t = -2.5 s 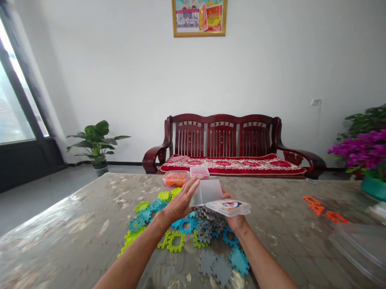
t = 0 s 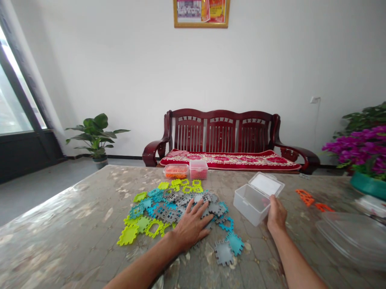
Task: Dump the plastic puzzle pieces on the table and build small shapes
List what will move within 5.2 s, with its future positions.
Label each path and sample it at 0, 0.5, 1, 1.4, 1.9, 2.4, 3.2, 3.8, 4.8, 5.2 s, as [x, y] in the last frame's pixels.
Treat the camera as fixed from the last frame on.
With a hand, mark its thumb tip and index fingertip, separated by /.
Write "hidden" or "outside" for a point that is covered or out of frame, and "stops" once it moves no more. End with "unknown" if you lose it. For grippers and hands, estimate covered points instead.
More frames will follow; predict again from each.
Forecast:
clear plastic box with labeled hinged lid: [256, 201] [255, 201] [255, 201] [255, 202] [255, 201] [255, 203] [246, 207] [246, 207] [252, 203] [250, 203]
bunch of gray puzzle pieces: [191, 214] [194, 213] [198, 213] [193, 215] [193, 213] [195, 214] [172, 209] stops
pile of green and blue puzzle pieces: [151, 210] [151, 210] [153, 209] [146, 211] [144, 210] [142, 211] [139, 214] stops
left hand: [209, 232]/[215, 218] [228, 222]/[227, 209] [199, 203]/[199, 193] [185, 202]/[186, 197] [185, 193]/[184, 188] [177, 196]/[176, 193] [180, 201]/[180, 197] [180, 201]/[181, 197] [182, 202]/[185, 198] [196, 208]/[203, 204]
right hand: [272, 195]/[264, 199] [273, 195]/[263, 200] [273, 195]/[263, 200] [272, 196]/[263, 199] [272, 196]/[265, 199] [278, 192]/[270, 187] [242, 200]/[245, 195] [246, 203]/[242, 196] [252, 198]/[245, 188] [250, 204]/[250, 190]

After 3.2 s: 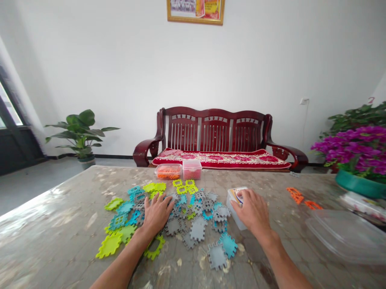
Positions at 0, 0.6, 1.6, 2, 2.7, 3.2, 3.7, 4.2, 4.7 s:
clear plastic box with labeled hinged lid: [239, 207] [239, 207] [245, 203] [243, 203] [198, 205] [194, 202] stops
left hand: [172, 203]/[172, 199] [172, 203]/[173, 199] [174, 204]/[177, 199] [188, 211]/[196, 206] [196, 209]/[190, 187] [196, 210]/[188, 186] [198, 207]/[189, 185] [196, 205]/[187, 184] [194, 208]/[183, 184]
right hand: [236, 200]/[239, 196] [239, 203]/[235, 197] [245, 198]/[239, 188] [244, 204]/[244, 190] [207, 202]/[205, 191] [213, 203]/[204, 186] [213, 200]/[202, 181] [211, 198]/[202, 182] [214, 187]/[210, 184]

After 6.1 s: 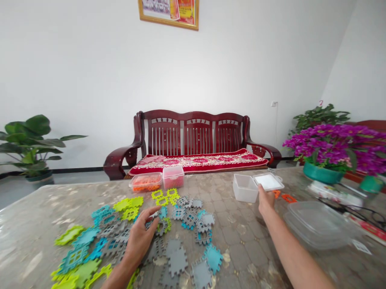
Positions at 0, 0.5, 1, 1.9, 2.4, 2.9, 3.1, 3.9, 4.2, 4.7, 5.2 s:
clear plastic box with plain hinged lid: [173, 177] [173, 177] [173, 177] [173, 177] [173, 177] [173, 177] [173, 177] [173, 177] [173, 177] [172, 179] [184, 188]
bunch of gray puzzle pieces: [167, 238] [167, 238] [167, 238] [165, 236] [162, 237] [161, 237] [160, 234] [151, 234] stops
bunch of red puzzle pieces: [173, 181] [173, 181] [173, 181] [173, 181] [173, 181] [173, 181] [173, 181] [173, 181] [173, 181] [171, 182] [183, 192]
left hand: [158, 218]/[159, 209] [165, 232]/[165, 215] [158, 222]/[155, 211] [153, 220]/[151, 211] [152, 220]/[151, 213] [151, 218]/[151, 213] [158, 207]/[159, 203] [158, 214]/[160, 208] [156, 219]/[160, 210] [156, 218]/[160, 210] [155, 208]/[157, 199]
right hand: [258, 184]/[259, 188] [255, 184]/[258, 189] [206, 210]/[207, 202] [194, 205]/[193, 208] [194, 205]/[193, 208] [194, 205]/[193, 208] [194, 201]/[194, 205] [186, 191]/[185, 185] [176, 186]/[173, 165] [177, 188]/[173, 170] [188, 194]/[187, 175]

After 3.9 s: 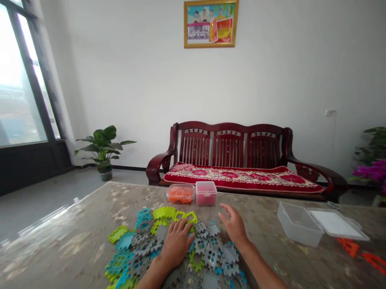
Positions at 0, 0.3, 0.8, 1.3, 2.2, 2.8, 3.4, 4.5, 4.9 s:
clear plastic box with plain hinged lid: [206, 193] [206, 193] [204, 195] [218, 209] [205, 227] [205, 227] [202, 236] [186, 213] [196, 220]
bunch of red puzzle pieces: [206, 197] [206, 197] [204, 198] [218, 213] [205, 231] [205, 232] [202, 238] [188, 219] [193, 245]
left hand: [192, 233]/[194, 225] [191, 237]/[194, 227] [190, 236]/[194, 227] [190, 226]/[191, 214] [205, 223]/[195, 202] [205, 224]/[195, 202] [202, 233]/[188, 204] [186, 229]/[174, 196] [183, 237]/[185, 207]
right hand: [221, 213]/[219, 205] [208, 203]/[205, 180] [209, 205]/[205, 184] [223, 217]/[221, 194] [217, 222]/[204, 207] [214, 223]/[210, 216] [210, 224]/[205, 216] [215, 200]/[212, 196] [229, 217]/[227, 207]

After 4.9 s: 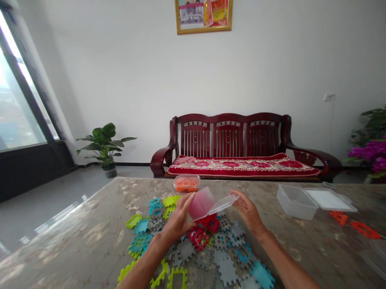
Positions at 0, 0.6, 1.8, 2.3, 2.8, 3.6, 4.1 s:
clear plastic box with plain hinged lid: [204, 204] [203, 191] [256, 211] [256, 213] [259, 215] [257, 207] [257, 208]
left hand: [193, 220]/[193, 193] [191, 206]/[193, 183] [256, 211]/[252, 206] [248, 215]/[247, 211] [252, 221]/[247, 212] [235, 228]/[240, 213] [246, 231]/[254, 211]
right hand: [234, 200]/[231, 192] [240, 196]/[236, 184] [267, 222]/[264, 212] [263, 225]/[258, 203] [260, 213]/[255, 204] [272, 188]/[270, 182] [280, 186]/[279, 174]

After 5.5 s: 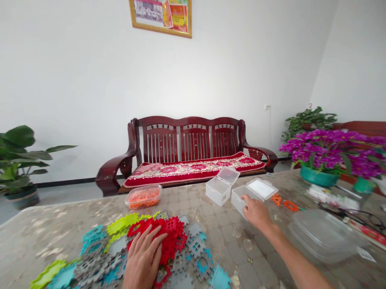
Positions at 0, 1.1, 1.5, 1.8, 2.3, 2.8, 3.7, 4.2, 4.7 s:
clear plastic box with labeled hinged lid: [249, 198] [258, 196] stops
clear plastic box with plain hinged lid: [220, 188] [226, 183] [237, 180] stops
bunch of red puzzle pieces: [160, 240] [160, 240] [160, 240] [160, 240] [160, 240] [163, 243] [173, 248] stops
left hand: [159, 245]/[165, 234] [160, 247]/[166, 237] [160, 247]/[166, 237] [160, 247]/[166, 236] [156, 240]/[163, 229] [165, 246]/[167, 216] [151, 208]/[151, 183] [146, 213]/[152, 186] [145, 213]/[154, 189]
right hand: [248, 206]/[242, 199] [231, 190]/[232, 193] [237, 186]/[238, 188] [245, 193]/[241, 185] [227, 201]/[224, 192] [196, 227]/[194, 216] [204, 215]/[201, 215] stops

